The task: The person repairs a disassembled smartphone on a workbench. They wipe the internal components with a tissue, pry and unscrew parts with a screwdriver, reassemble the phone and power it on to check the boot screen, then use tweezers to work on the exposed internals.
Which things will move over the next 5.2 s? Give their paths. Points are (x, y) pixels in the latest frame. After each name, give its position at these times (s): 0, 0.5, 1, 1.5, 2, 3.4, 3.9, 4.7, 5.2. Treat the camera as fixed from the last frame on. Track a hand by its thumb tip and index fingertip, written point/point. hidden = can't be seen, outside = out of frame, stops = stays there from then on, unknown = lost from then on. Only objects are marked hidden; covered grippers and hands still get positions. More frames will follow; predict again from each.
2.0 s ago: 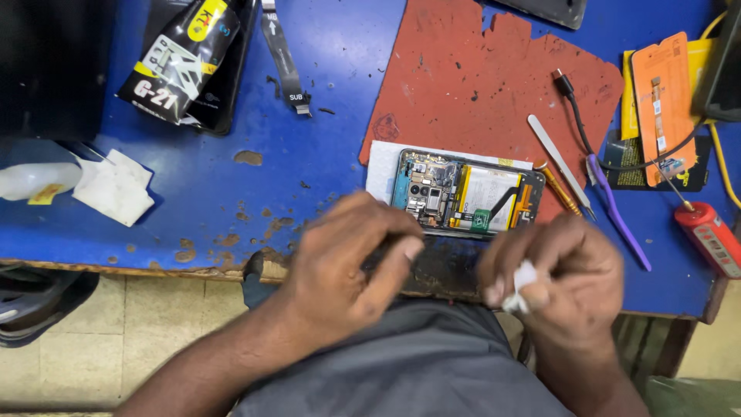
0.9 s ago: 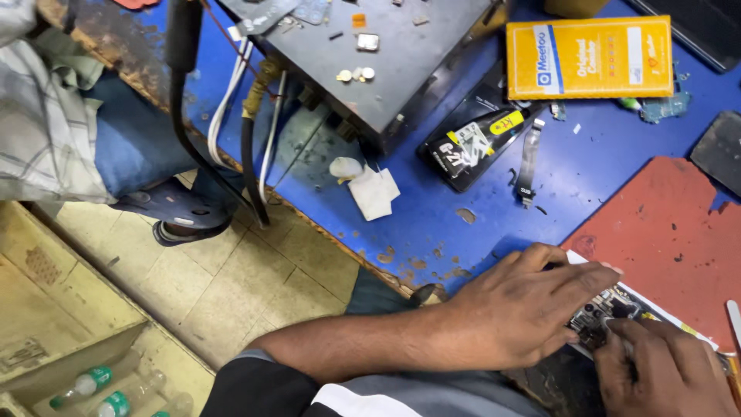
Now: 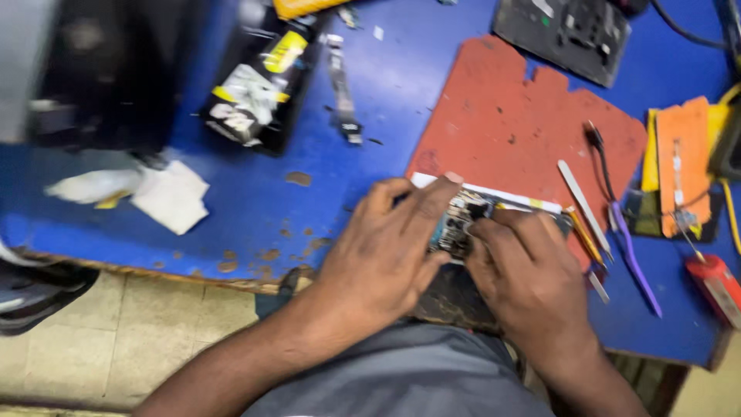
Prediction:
small crumpled white tissue: (471, 229) (475, 227) (524, 227) (486, 227) (482, 226) (480, 224) (501, 228) (615, 250) (616, 252)
opened smartphone with exposed internals: (492, 229) (500, 229) (498, 230) (499, 229) (497, 229) (497, 228) (497, 230) (509, 229) (513, 231)
left hand: (440, 261)/(451, 180) (444, 261)/(455, 175) (446, 263)/(452, 171) (443, 262)/(452, 172) (443, 261)/(450, 169) (443, 262)/(450, 171) (440, 263)/(450, 170) (450, 268)/(455, 176) (454, 268)/(458, 177)
right hand: (477, 247)/(481, 226) (477, 243)/(480, 224) (525, 227)/(528, 219) (480, 255)/(477, 230) (482, 257)/(477, 231) (484, 258)/(479, 234) (505, 258)/(504, 240) (622, 272)/(617, 255) (621, 271)/(616, 253)

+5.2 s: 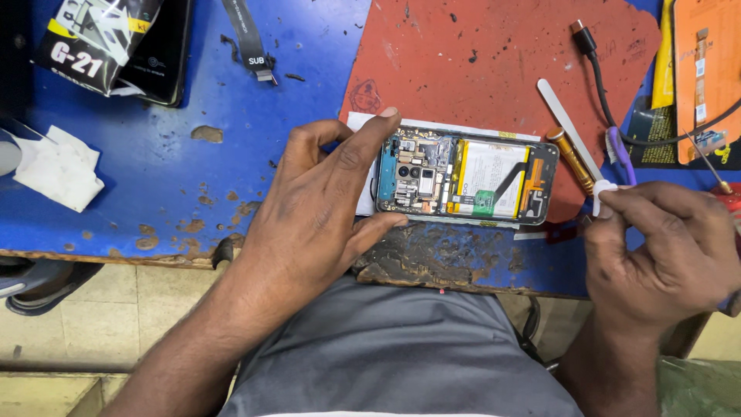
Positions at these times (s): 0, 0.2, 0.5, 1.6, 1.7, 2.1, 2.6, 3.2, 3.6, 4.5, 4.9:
small crumpled white tissue: (602, 193) (597, 194) (594, 194) (622, 172) (632, 163) (647, 137) (675, 142) (649, 144) stops
black motherboard cover plate: hidden hidden hidden hidden hidden hidden hidden outside outside (493, 50) (477, 119)
opened smartphone with exposed internals: (465, 177) (466, 178) (466, 176) (456, 173) (456, 174) (455, 175) (452, 176) (451, 175) (450, 174) (458, 177) (458, 177)
left hand: (404, 227)/(389, 113) (403, 228)/(389, 113) (400, 225)/(389, 110) (381, 219)/(364, 96) (379, 219)/(361, 93) (378, 215)/(358, 96) (377, 217)/(375, 101) (374, 210)/(359, 103) (368, 204)/(347, 98) (436, 167)/(452, 92) (432, 130)/(448, 115)
right hand: (620, 215)/(612, 193) (615, 216)/(609, 198) (611, 215)/(604, 195) (635, 194)/(645, 187) (642, 195)/(650, 185) (658, 145)/(680, 143) (671, 147)/(707, 142) outside outside (539, 78)/(566, 80) (460, 193)/(490, 149)

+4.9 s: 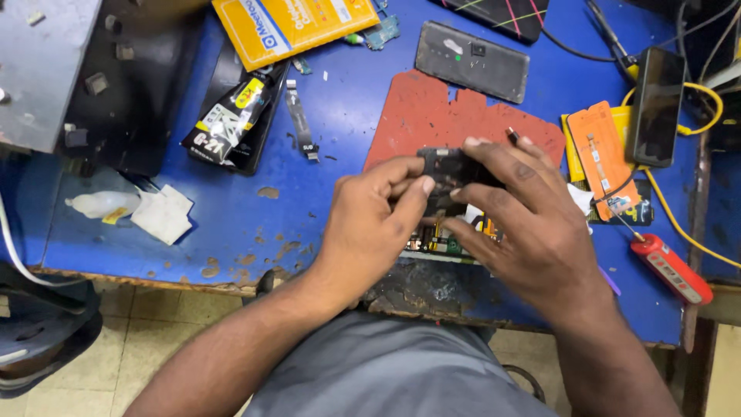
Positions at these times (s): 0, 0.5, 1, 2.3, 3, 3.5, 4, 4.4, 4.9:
black motherboard cover plate: (454, 180) (498, 329) (412, 216) (406, 213) (409, 218) (420, 217) stops
opened smartphone with exposed internals: (452, 229) (452, 229) (452, 229) (437, 223) (433, 227) (441, 226) (437, 224) stops
left hand: (427, 185)/(436, 178) (304, 198)/(318, 200) (365, 230)/(371, 200) (377, 244)/(381, 183) (386, 244)/(400, 176) (389, 245)/(405, 174) (391, 246)/(408, 175) (389, 247)/(406, 173) (395, 246)/(410, 167)
right hand: (447, 226)/(463, 193) (490, 301)/(513, 257) (419, 258)/(418, 207) (421, 256)/(412, 206) (415, 255)/(408, 202) (456, 220)/(457, 196) (418, 255)/(440, 192) (419, 260)/(437, 191) (414, 262)/(434, 199)

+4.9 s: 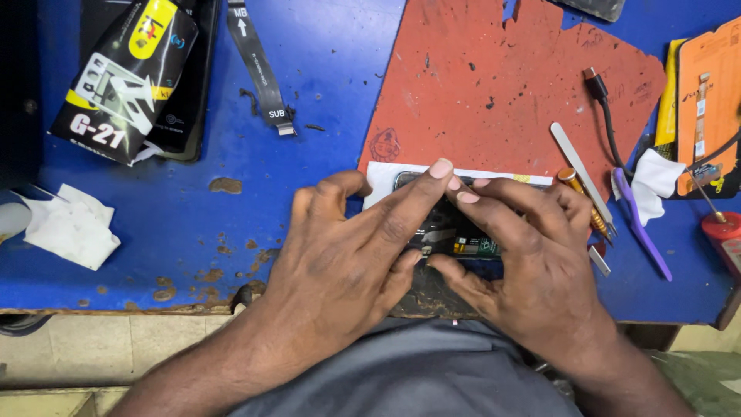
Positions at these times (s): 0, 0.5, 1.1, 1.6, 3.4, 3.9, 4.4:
black motherboard cover plate: (441, 222) (442, 223) (431, 227) (436, 230) (456, 225) stops
gold precision screwdriver: (588, 206) (588, 206) hidden hidden hidden outside (573, 194)
opened smartphone with exposed internals: (468, 219) (469, 221) (460, 223) (461, 234) (469, 224) stops
left hand: (411, 257)/(443, 168) (413, 258)/(440, 167) (417, 259)/(434, 163) (414, 266)/(422, 179) (422, 258)/(450, 155) (425, 256)/(449, 158) (424, 258)/(443, 185)
right hand: (433, 265)/(471, 199) (450, 267)/(463, 212) (446, 263)/(447, 194) (446, 261)/(458, 186) unknown

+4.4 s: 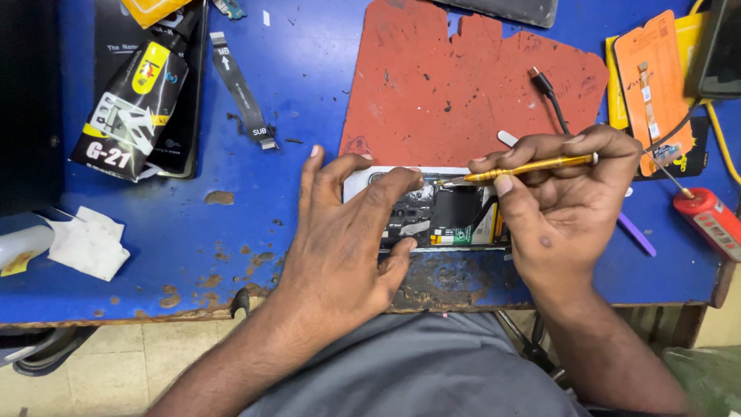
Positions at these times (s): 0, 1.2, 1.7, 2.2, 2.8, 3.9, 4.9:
gold precision screwdriver: (527, 169) (518, 180) (512, 181) (516, 186) hidden (493, 218) hidden
left hand: (407, 246)/(412, 174) (407, 247)/(411, 175) (404, 249)/(422, 175) (404, 250)/(420, 190) (405, 249)/(406, 186) (402, 250)/(405, 190) (406, 250)/(408, 180)
right hand: (505, 174)/(568, 151) (493, 182)/(560, 167) (480, 172)/(545, 158) (488, 177)/(556, 169) (464, 209)/(481, 200) (448, 202)/(463, 176) outside

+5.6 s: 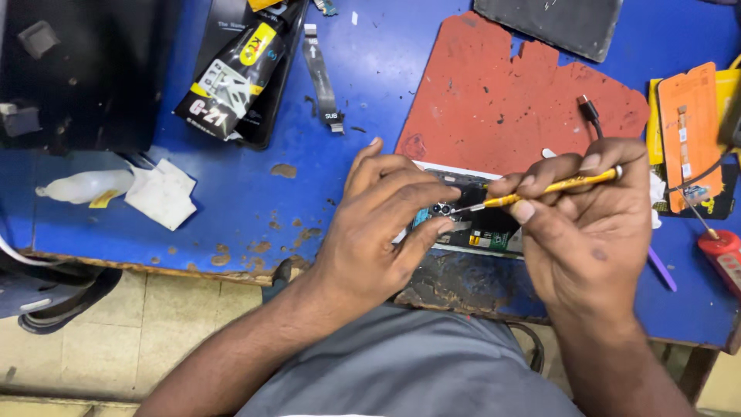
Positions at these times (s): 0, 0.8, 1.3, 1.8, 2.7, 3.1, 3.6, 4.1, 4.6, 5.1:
gold precision screwdriver: (544, 190) (543, 230) (535, 231) (503, 259) (542, 231) (541, 245) (530, 256) (536, 262) (513, 257) (511, 258)
left hand: (446, 227)/(449, 196) (443, 227)/(442, 216) (448, 236)/(444, 220) (432, 253)/(446, 163) (443, 262)/(449, 216) (437, 247)/(432, 235) (436, 250)/(430, 236) (439, 244)/(451, 169) (435, 242)/(455, 175) (435, 241)/(459, 164)
right hand: (523, 202)/(588, 172) (515, 235)/(590, 224) (505, 240)/(576, 219) (484, 258)/(517, 257) (511, 234)/(584, 214) (504, 245)/(581, 237) (493, 258)/(574, 248) (505, 255)/(555, 248) (498, 253)/(540, 258) (494, 254)/(531, 256)

